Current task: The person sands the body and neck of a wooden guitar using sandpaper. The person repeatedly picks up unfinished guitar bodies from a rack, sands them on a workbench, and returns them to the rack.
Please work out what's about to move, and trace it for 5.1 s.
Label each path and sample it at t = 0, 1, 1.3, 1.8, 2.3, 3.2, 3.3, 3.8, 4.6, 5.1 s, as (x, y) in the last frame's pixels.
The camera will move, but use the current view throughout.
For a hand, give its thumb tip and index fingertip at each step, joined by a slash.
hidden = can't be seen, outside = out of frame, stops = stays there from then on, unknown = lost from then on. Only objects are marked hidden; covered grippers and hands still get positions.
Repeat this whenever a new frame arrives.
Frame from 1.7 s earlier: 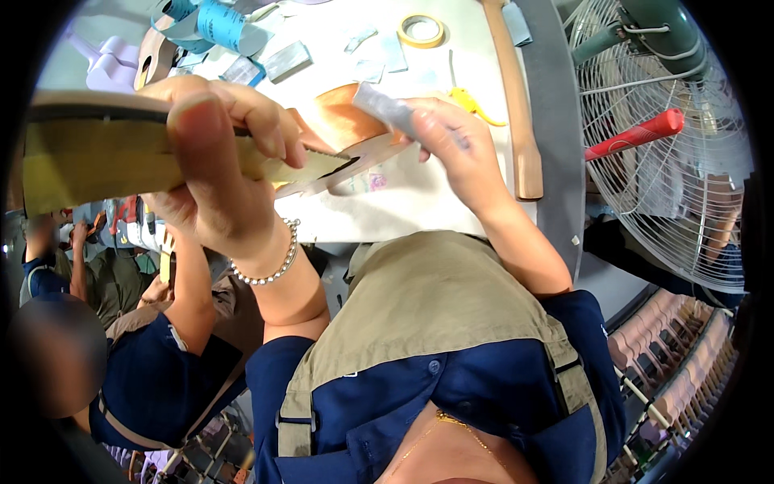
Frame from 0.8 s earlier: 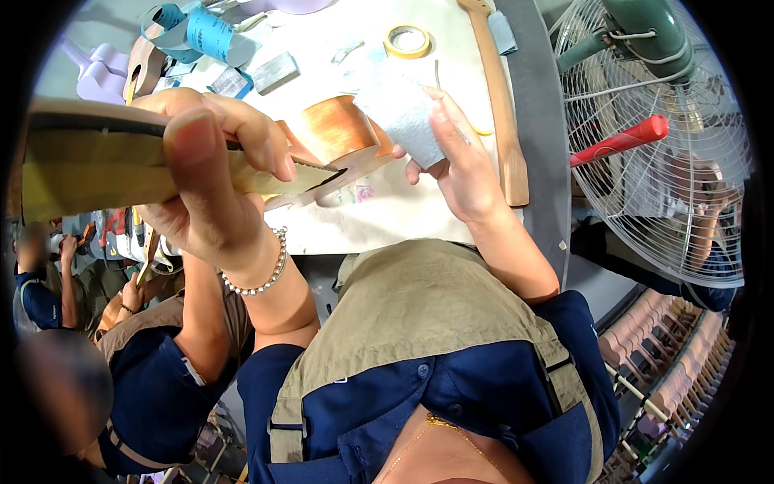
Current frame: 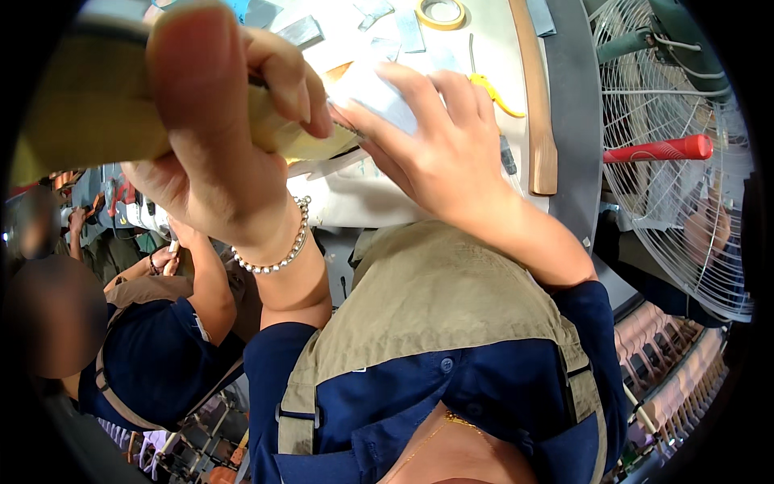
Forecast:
small wooden guitar: (296, 136) (343, 122) (347, 125) (382, 100) (357, 101) (372, 67) (361, 70) (362, 70) (375, 57) (359, 95)
gray-blue sandpaper block: (375, 99) (387, 86) (452, 102) (379, 71) (387, 112) (373, 92) (375, 103) (383, 105) (371, 88) (411, 99)
left hand: (118, 86)/(233, 21) outside (160, 20)/(245, 10) (175, 19)/(281, 3) (99, 122)/(218, 32) (101, 140)/(249, 37) (96, 158)/(227, 51) (102, 175)/(233, 79) (121, 74)/(266, 3) (167, 34)/(267, 18)
right hand: (385, 147)/(363, 108) (383, 153)/(373, 99) (419, 159)/(415, 98) (382, 133)/(372, 89) (389, 157)/(377, 105) (388, 121)/(375, 92) (384, 134)/(373, 101) (385, 159)/(372, 96) (384, 127)/(371, 104) (406, 133)/(384, 98)

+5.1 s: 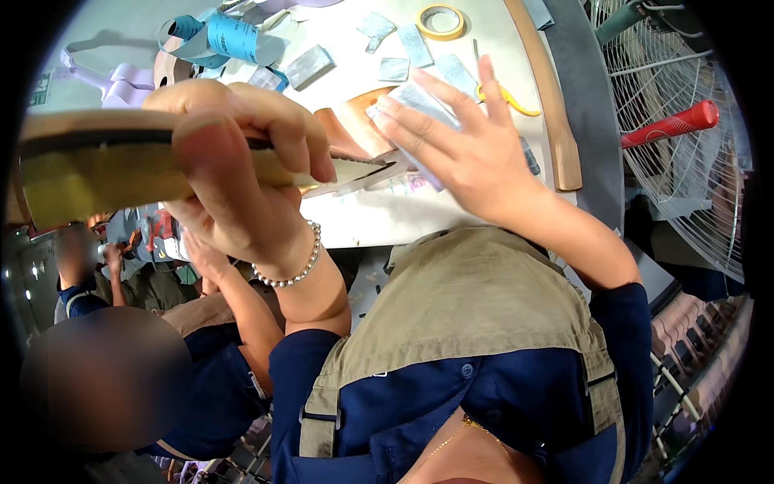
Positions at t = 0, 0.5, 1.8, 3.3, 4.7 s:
small wooden guitar: (342, 151) (321, 163) (265, 144) (308, 191) (296, 158)
gray-blue sandpaper block: (417, 121) (434, 109) (379, 160) (518, 154) (519, 138)
left hand: (166, 138)/(251, 92) (140, 173)/(216, 113) (179, 154)/(212, 101) (123, 159)/(131, 144) (184, 45)/(183, 60)
right hand: (419, 155)/(390, 125) (432, 141)/(397, 114) (395, 173)/(355, 154) (507, 155)/(487, 123) (535, 135)/(502, 112)

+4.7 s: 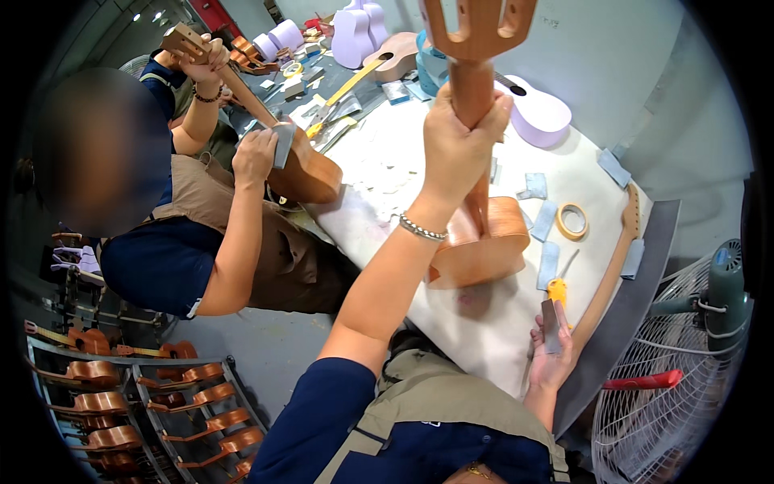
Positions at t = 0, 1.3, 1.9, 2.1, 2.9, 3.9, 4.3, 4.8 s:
small wooden guitar: (478, 212) (452, 234) (472, 272) (486, 266) (490, 264) (508, 267) stops
gray-blue sandpaper block: (551, 327) (503, 256) (508, 262) (515, 259) (512, 271) (528, 267) (530, 255) (537, 259)
left hand: (509, 101)/(494, 100) (456, 139)/(451, 149) (496, 172)/(483, 168) (514, 162)/(494, 146) (527, 165)/(513, 149) (552, 172)/(535, 156) (571, 175)/(553, 163) (556, 175)/(543, 161)
right hand: (564, 331)/(556, 304) (517, 264)/(511, 243) (489, 296)/(495, 263) (499, 299)/(499, 263) (505, 308)/(503, 272) (519, 297)/(513, 257) (524, 290)/(518, 253) (531, 293)/(532, 254)

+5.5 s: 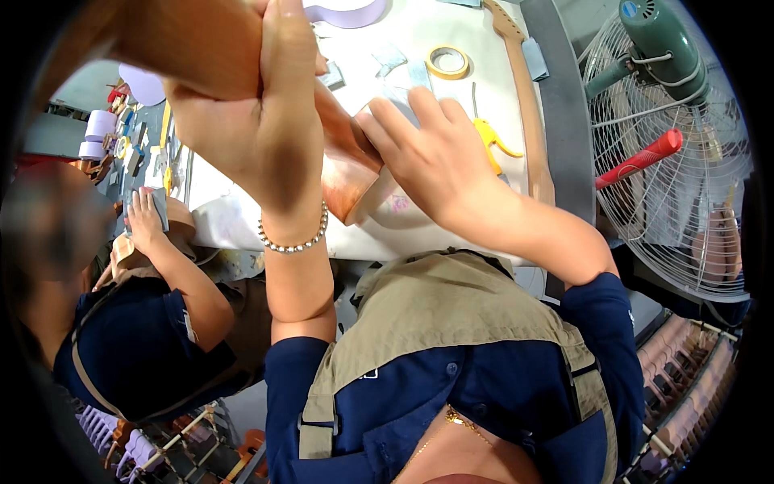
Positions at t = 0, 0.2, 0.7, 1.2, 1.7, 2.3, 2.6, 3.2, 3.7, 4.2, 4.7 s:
small wooden guitar: (347, 143) (348, 139) (349, 138) (371, 143) (368, 139) (369, 135) (361, 133) (371, 124) (351, 123) (362, 133) (418, 148)
gray-blue sandpaper block: (397, 115) (388, 104) (394, 119) (405, 107) (409, 119) (406, 97) (412, 119) (414, 111) (429, 119) (414, 105) (421, 113)
left hand: outside/(256, 0) outside/(260, 3) (276, 4)/(265, 16) outside outside outside outside outside outside outside (394, 23)/(343, 7)
right hand: (403, 142)/(379, 120) (398, 139)/(374, 117) (410, 159)/(387, 118) (402, 144)/(391, 127) (413, 154)/(399, 123) (410, 140)/(379, 112) (425, 144)/(397, 111) (406, 135)/(388, 116) (446, 142)/(417, 97) (402, 153)/(402, 101) (404, 119)/(419, 77)

